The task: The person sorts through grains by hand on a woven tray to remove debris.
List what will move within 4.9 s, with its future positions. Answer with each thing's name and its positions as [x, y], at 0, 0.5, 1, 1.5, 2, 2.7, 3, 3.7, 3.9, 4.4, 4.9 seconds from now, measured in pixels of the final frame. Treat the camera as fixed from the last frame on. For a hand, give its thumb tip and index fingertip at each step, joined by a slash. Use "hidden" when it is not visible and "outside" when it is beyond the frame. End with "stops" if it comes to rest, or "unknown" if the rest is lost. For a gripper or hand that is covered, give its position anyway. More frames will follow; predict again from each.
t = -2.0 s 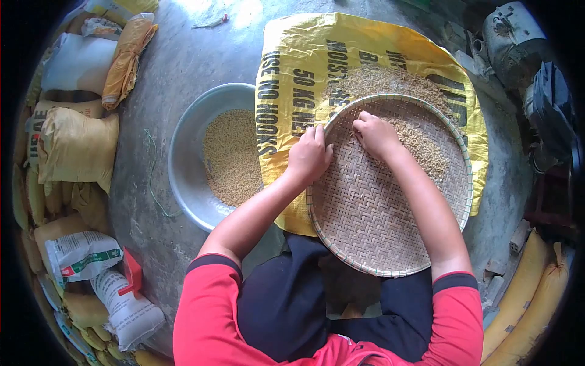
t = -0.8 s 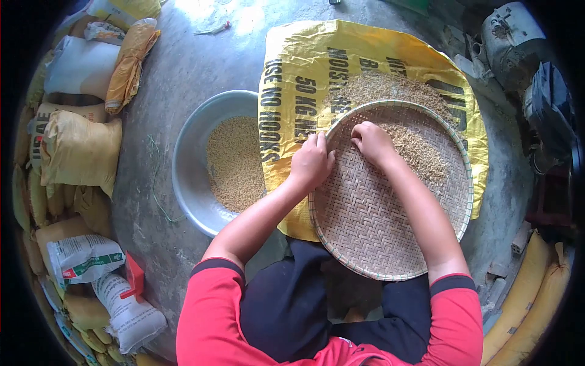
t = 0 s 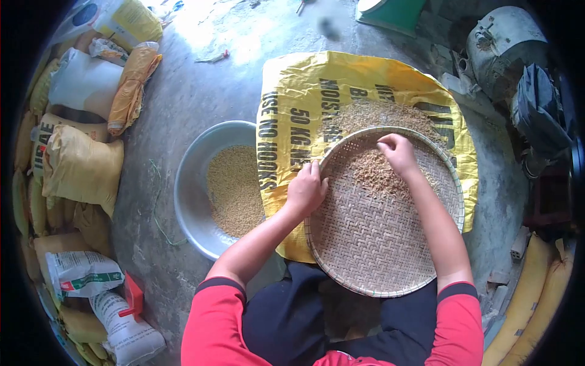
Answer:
right hand: [378, 146]/[380, 144] [370, 158]/[376, 154] [315, 149]/[309, 145] [377, 156]/[381, 154] [360, 150]/[364, 150] [373, 156]/[376, 152] [367, 160]/[371, 155] [376, 151]/[377, 147] [374, 162]/[378, 161] [334, 148]/[334, 145] [372, 150]/[373, 146]

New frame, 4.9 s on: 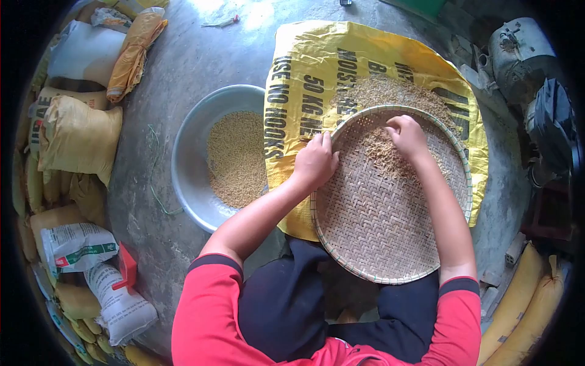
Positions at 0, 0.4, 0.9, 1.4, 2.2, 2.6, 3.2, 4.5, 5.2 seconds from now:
right hand: [388, 128]/[389, 124] [380, 136]/[382, 133] [335, 126]/[331, 118] [384, 138]/[389, 135] [391, 133]/[391, 132] [393, 140]/[393, 137] [390, 153]/[396, 146] [388, 150]/[394, 146] [366, 122]/[357, 116]

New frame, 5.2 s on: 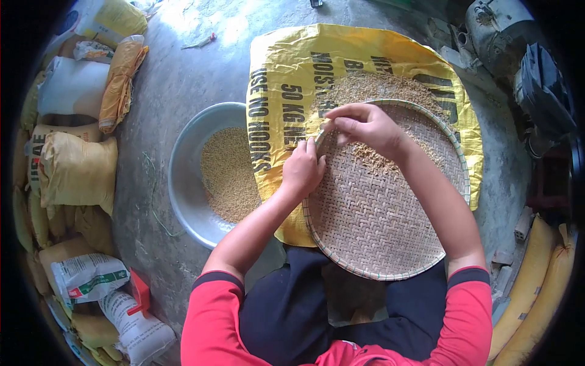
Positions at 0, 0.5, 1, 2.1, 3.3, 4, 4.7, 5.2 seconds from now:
round woven bamboo tray: [387, 189] [386, 189] [382, 189] [394, 190] [401, 205] [399, 199] [381, 194] [381, 193]
left hand: [323, 159]/[311, 139] [322, 158]/[311, 139] [322, 157]/[314, 143] [312, 145]/[307, 133] [314, 152]/[310, 150] [312, 157]/[309, 149] [356, 140]/[357, 130] [373, 132]/[372, 128]
right hand: [342, 123]/[334, 118] [362, 151]/[366, 141] [304, 149]/[301, 145] [471, 201]/[470, 199] [471, 183]/[468, 183] [475, 182]/[473, 179] [461, 183]/[462, 175] [459, 182]/[460, 176]

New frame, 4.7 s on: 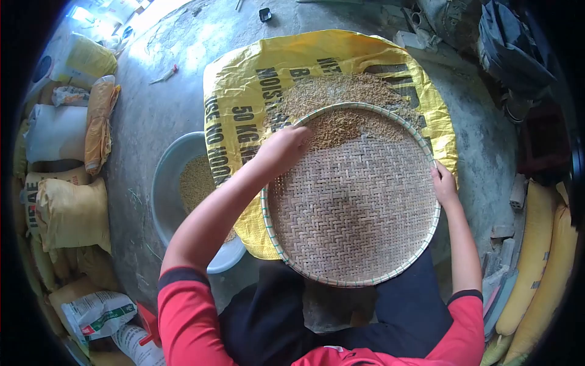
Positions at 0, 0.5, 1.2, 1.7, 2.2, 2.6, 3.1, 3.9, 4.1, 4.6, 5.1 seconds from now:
left hand: [305, 149]/[305, 138] [324, 137]/[323, 133] [182, 197]/[185, 184] [298, 138]/[298, 130] [333, 146]/[334, 144] [256, 151]/[258, 146] [190, 195]/[188, 193] [344, 135]/[345, 127] [345, 137]/[343, 132] [253, 160]/[253, 154] [226, 160]/[224, 159]

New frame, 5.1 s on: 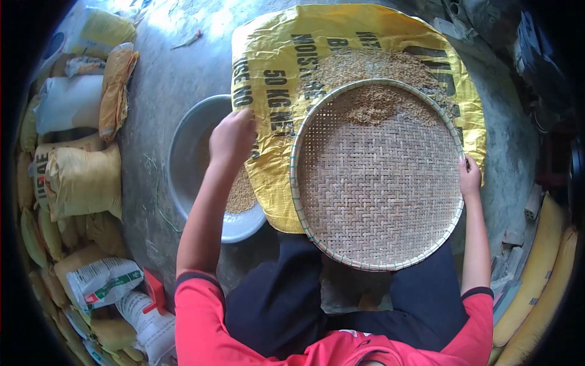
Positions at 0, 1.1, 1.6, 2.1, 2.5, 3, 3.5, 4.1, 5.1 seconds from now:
left hand: [256, 124]/[253, 123] [326, 123]/[326, 117] [209, 168]/[209, 164] [318, 109]/[318, 110] [365, 122]/[360, 116] [285, 131]/[282, 125] [221, 143]/[219, 137] [355, 103]/[356, 97] [222, 150]/[217, 139]

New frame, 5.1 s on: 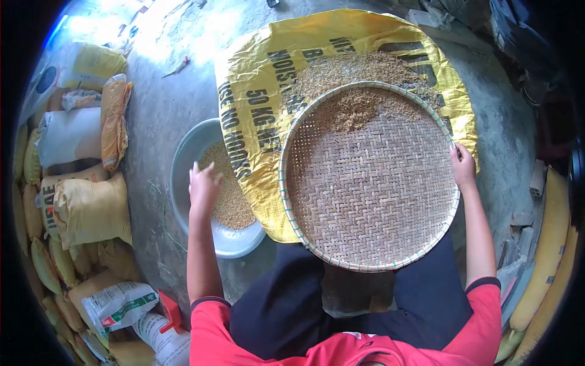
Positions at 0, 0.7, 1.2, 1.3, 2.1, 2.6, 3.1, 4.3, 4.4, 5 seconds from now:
left hand: [216, 171]/[211, 161] [364, 100]/[361, 100] [253, 136]/[252, 135] [216, 159]/[215, 159] [354, 104]/[355, 104] [237, 154]/[237, 151] [199, 155]/[198, 153] [308, 151]/[307, 152] [310, 151]/[309, 152] [216, 171]/[214, 173]

